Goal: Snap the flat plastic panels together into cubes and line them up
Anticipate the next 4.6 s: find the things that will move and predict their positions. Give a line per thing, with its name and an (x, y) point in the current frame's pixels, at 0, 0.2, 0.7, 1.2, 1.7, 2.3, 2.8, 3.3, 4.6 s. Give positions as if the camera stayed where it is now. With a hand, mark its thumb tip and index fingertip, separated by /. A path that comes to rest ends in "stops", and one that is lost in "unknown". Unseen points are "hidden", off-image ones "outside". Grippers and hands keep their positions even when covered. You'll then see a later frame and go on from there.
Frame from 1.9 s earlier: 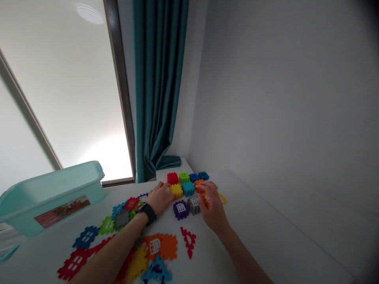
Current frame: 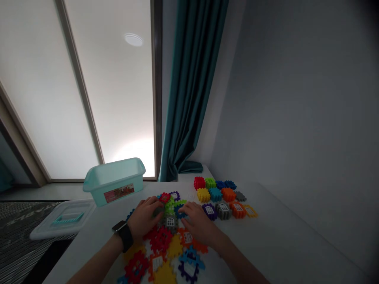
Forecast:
solid gray plastic panel: (158, 211) (160, 208) (160, 208) (158, 211) (157, 213) (163, 217) (169, 224) (170, 223) (167, 225)
left hand: (161, 213)/(164, 212) (155, 217)/(159, 215) (151, 222)/(157, 214) (152, 220)/(153, 219) (152, 221)/(153, 213) (156, 225)/(157, 214) (162, 235)/(161, 223) (160, 235)/(163, 216) (160, 232)/(164, 223)
right hand: (184, 219)/(178, 216) (175, 226)/(169, 221) (174, 234)/(167, 230) (175, 233)/(167, 229) (175, 236)/(168, 230) (177, 229)/(171, 216) (174, 237)/(170, 217) (174, 234)/(172, 217) (177, 227)/(171, 229)

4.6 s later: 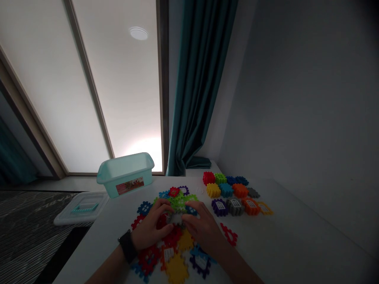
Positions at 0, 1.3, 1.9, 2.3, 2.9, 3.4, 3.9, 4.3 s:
left hand: (171, 225)/(175, 217) (167, 225)/(172, 209) (167, 224)/(171, 209) (167, 224)/(171, 208) (171, 215)/(171, 221) (173, 217)/(171, 226) (176, 226)/(174, 227) (173, 227)/(176, 224)
right hand: (188, 221)/(181, 222) (188, 220)/(182, 214) (189, 219)/(181, 215) (188, 220)/(181, 217) (189, 213)/(186, 215) (186, 214)/(186, 220) (187, 223)/(181, 225) (187, 225)/(180, 227)

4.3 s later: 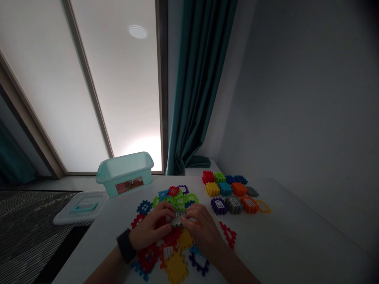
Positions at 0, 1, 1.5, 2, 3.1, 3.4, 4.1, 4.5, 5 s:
solid gray plastic panel: (177, 221) (182, 212) (204, 206) (235, 201) (253, 188) stops
left hand: (172, 226)/(176, 222) (179, 222)/(177, 206) (200, 217)/(198, 203) (229, 211)/(228, 197) (243, 200)/(247, 198) (244, 200)/(249, 197) (242, 200)/(248, 196) (242, 200)/(247, 197) (236, 200)/(240, 196)
right hand: (187, 223)/(179, 225) (189, 221)/(185, 212) (213, 215)/(207, 209) (243, 211)/(237, 203) (261, 193)/(255, 190) (259, 193)/(253, 190) (259, 195)/(253, 190) (259, 196)/(252, 190) (257, 194)/(250, 189)

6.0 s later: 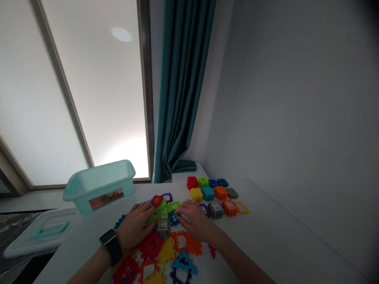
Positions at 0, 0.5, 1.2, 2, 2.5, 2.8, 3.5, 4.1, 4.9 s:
lime green window panel: (153, 213) (153, 213) (151, 219) (153, 227) (157, 226) (160, 226) (156, 228) (159, 224) (158, 224)
left hand: (155, 221)/(158, 219) (137, 226)/(144, 221) (137, 223)/(142, 218) (147, 242)/(148, 221) (150, 241)/(150, 221) (150, 229)/(149, 231) (147, 220)/(145, 231) (151, 239)/(152, 217) (153, 237)/(153, 219)
right hand: (179, 219)/(174, 217) (164, 212)/(158, 210) (151, 226)/(151, 213) (162, 237)/(153, 227) (166, 235)/(161, 238) (170, 229)/(166, 230) (166, 235)/(159, 232) (167, 232)/(161, 230) (167, 231)/(162, 232)

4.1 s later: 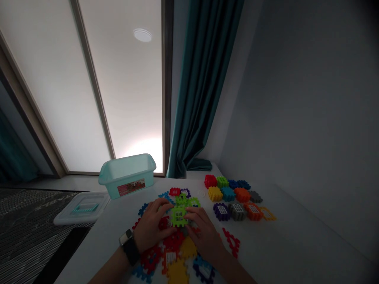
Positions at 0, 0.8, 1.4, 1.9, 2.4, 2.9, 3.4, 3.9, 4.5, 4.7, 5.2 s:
lime green window panel: (179, 217) (179, 216) (181, 228) (181, 224) (180, 219) (182, 219) (182, 218) (184, 216) (194, 207) (200, 204) (215, 194)
left hand: (173, 229)/(174, 209) (175, 227)/(175, 211) (176, 220)/(172, 229) (176, 218)/(172, 227) (176, 227)/(175, 218) (179, 231)/(174, 223) (174, 228)/(176, 212) (178, 224)/(178, 211) (189, 218)/(188, 203) (196, 212)/(195, 199) (209, 202)/(209, 190)
right hand: (189, 225)/(184, 222) (190, 224)/(185, 224) (188, 219)/(189, 225) (188, 220)/(188, 226) (188, 229)/(184, 221) (186, 229)/(184, 219) (187, 229)/(184, 220) (191, 226)/(187, 219) (202, 216)/(198, 212) (208, 214)/(204, 208) (221, 203)/(218, 197)

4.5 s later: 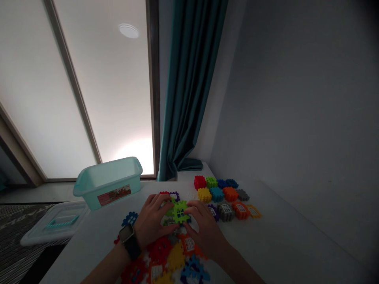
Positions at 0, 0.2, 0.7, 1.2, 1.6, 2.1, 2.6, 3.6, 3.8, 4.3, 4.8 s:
lime green window panel: (181, 212) (187, 209) (202, 197) (212, 180) stops
left hand: (176, 225)/(174, 208) (183, 218)/(182, 204) (197, 205)/(197, 192) (196, 207)/(198, 199) (196, 212)/(197, 201) (197, 212)/(197, 201) (197, 213)/(197, 201) (197, 212)/(197, 201) (195, 210)/(196, 199) (190, 203)/(190, 197) (171, 203)/(173, 197)
right hand: (189, 222)/(184, 218) (196, 218)/(191, 213) (209, 206)/(206, 199) (218, 185)/(215, 181) (218, 182)/(215, 178) (217, 183)/(214, 180) (217, 184)/(214, 181) (217, 183)/(214, 181) (215, 181)/(213, 180) (203, 186)/(200, 186) (189, 200)/(185, 198)

